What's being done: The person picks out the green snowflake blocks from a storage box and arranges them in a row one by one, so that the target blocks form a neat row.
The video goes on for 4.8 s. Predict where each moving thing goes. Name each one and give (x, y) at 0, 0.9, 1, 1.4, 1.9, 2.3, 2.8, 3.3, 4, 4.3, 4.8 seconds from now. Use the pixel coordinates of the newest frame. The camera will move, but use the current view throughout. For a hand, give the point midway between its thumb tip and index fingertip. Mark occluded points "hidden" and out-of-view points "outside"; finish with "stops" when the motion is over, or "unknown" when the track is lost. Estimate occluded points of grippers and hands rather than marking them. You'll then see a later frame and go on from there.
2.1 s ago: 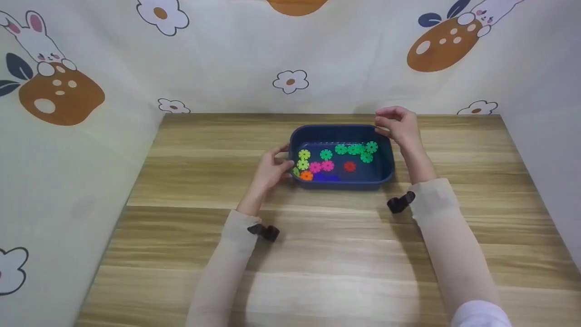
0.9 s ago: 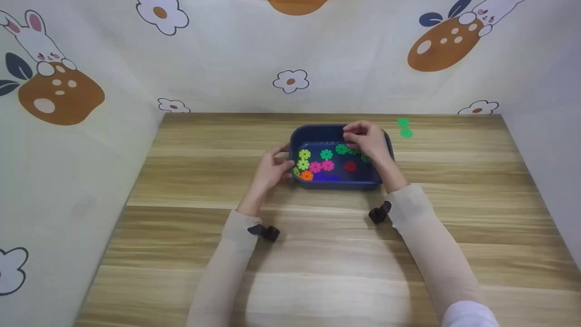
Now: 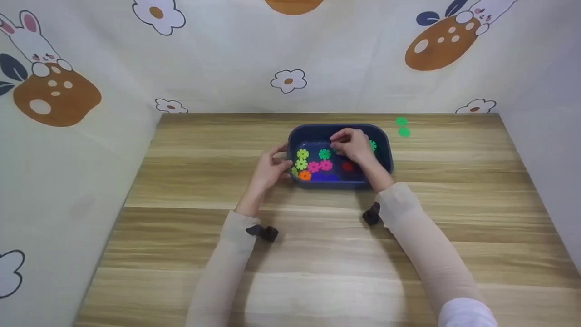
green snowflake block: (324, 154) (324, 154) (324, 154) (324, 154) (322, 155) (321, 155) (320, 150) (326, 146) (337, 139) (345, 137) (359, 133)
right hand: (328, 145) (324, 153) (324, 154) (323, 155) (321, 157) (318, 154) (317, 148) (322, 143) (334, 135) (342, 133) (357, 129)

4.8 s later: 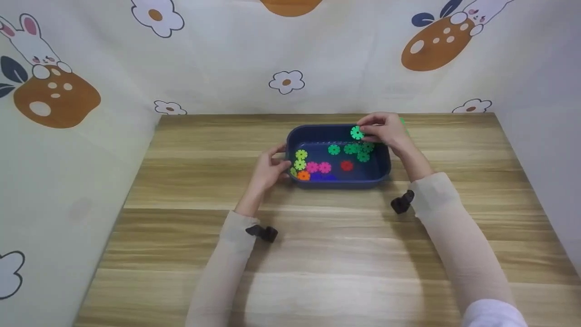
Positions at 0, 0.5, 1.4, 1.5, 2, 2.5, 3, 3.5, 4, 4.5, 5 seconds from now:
green snowflake block: (357, 133) (374, 127) (401, 130) (403, 131) (407, 136) (406, 141) stops
right hand: (355, 129) (373, 125) (402, 127) (404, 129) (407, 136) (405, 140) (404, 141) (407, 141) (409, 139) (409, 135) (406, 130)

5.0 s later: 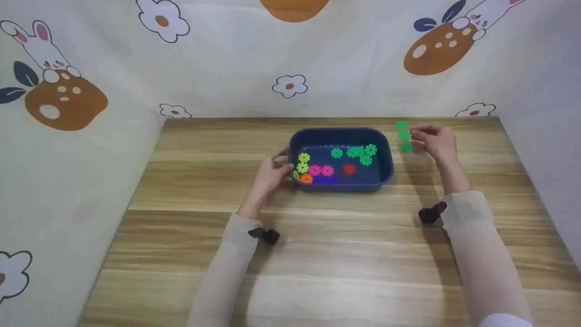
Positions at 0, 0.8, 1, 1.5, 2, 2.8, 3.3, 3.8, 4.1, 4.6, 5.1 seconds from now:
green snowflake block: (337, 153) (337, 153) (337, 153) (337, 153) (337, 153) (328, 160) (324, 161) (324, 162) (323, 164) (320, 165) (321, 157)
right hand: (408, 134) (385, 127) (378, 127) (357, 131) (338, 139) (329, 158) (325, 165) (323, 164) (323, 165) (319, 163) (319, 156)

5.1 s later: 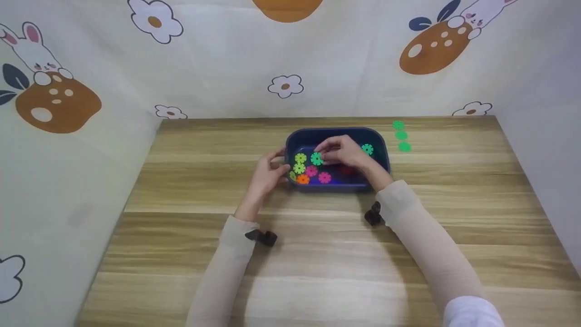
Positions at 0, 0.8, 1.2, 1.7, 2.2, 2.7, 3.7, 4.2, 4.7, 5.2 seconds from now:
green snowflake block: (317, 158) (329, 150) (347, 143) (370, 137) (390, 137) (404, 141) (408, 152) (407, 156) stops
right hand: (315, 157) (328, 148) (345, 142) (369, 136) (389, 136) (404, 141) (410, 150) (407, 156) stops

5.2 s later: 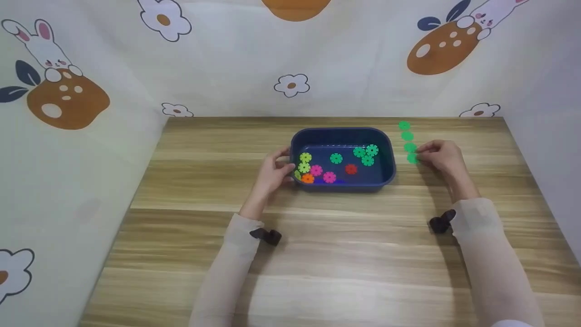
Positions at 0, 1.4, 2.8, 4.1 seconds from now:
right hand: (414, 156) (396, 135) (345, 137) (336, 155)

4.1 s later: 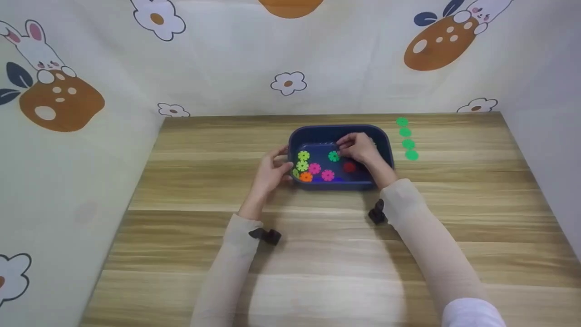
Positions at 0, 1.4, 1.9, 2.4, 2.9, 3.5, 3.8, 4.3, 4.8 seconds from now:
green snowflake block: (333, 156) (329, 157) (325, 162) (323, 160) (328, 156) (346, 148) (361, 143) (389, 139) (406, 144)
right hand: (334, 152) (327, 160) (323, 163) (322, 161) (327, 157) (345, 148) (359, 142) (388, 137) (405, 143)

